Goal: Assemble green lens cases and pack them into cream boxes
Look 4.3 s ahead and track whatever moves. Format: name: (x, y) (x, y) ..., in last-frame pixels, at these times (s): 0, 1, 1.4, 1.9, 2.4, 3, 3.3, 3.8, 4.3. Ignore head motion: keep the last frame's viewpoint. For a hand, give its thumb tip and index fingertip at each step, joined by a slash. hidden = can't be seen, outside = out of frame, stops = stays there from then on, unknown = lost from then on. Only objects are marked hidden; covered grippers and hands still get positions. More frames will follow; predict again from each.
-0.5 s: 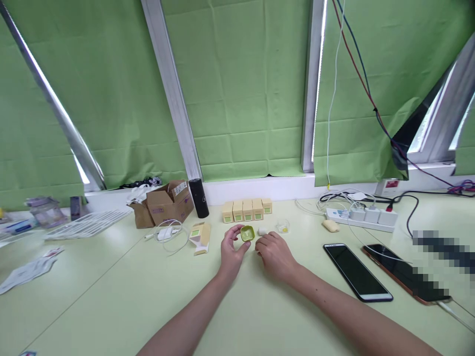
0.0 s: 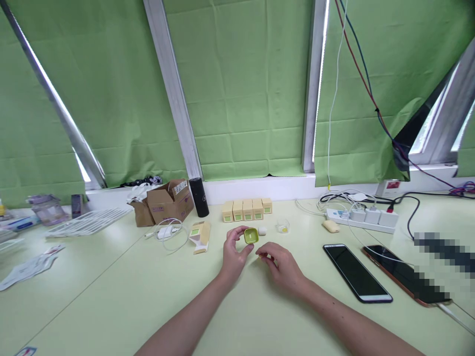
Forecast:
green lens case shell: (251, 235) (255, 239) (256, 239) (257, 241) (260, 244) (262, 246) stops
small pale lens case insert: (259, 256) (274, 240) (274, 237) (270, 239) (266, 244) (264, 246) hidden hidden hidden
left hand: (251, 244)/(247, 230) (255, 248)/(252, 233) (255, 248)/(253, 233) (256, 251)/(255, 235) (258, 254)/(260, 238) (259, 256)/(262, 240) stops
right hand: (266, 257)/(257, 258) (276, 233)/(275, 243) (276, 234)/(274, 236) (271, 240)/(270, 239) (270, 247)/(268, 245) (273, 248)/(266, 247) stops

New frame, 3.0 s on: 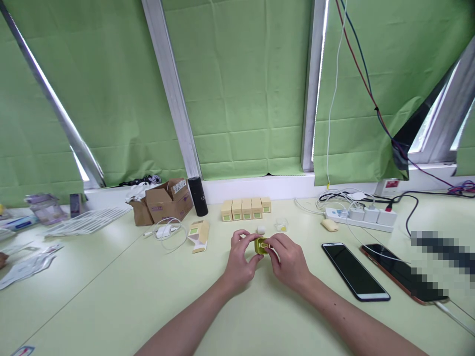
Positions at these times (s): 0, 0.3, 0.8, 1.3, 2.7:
right hand: (272, 247)/(264, 246) (271, 246)/(265, 247) (273, 247)/(264, 248) (271, 246)/(263, 248) (272, 249)/(264, 235)

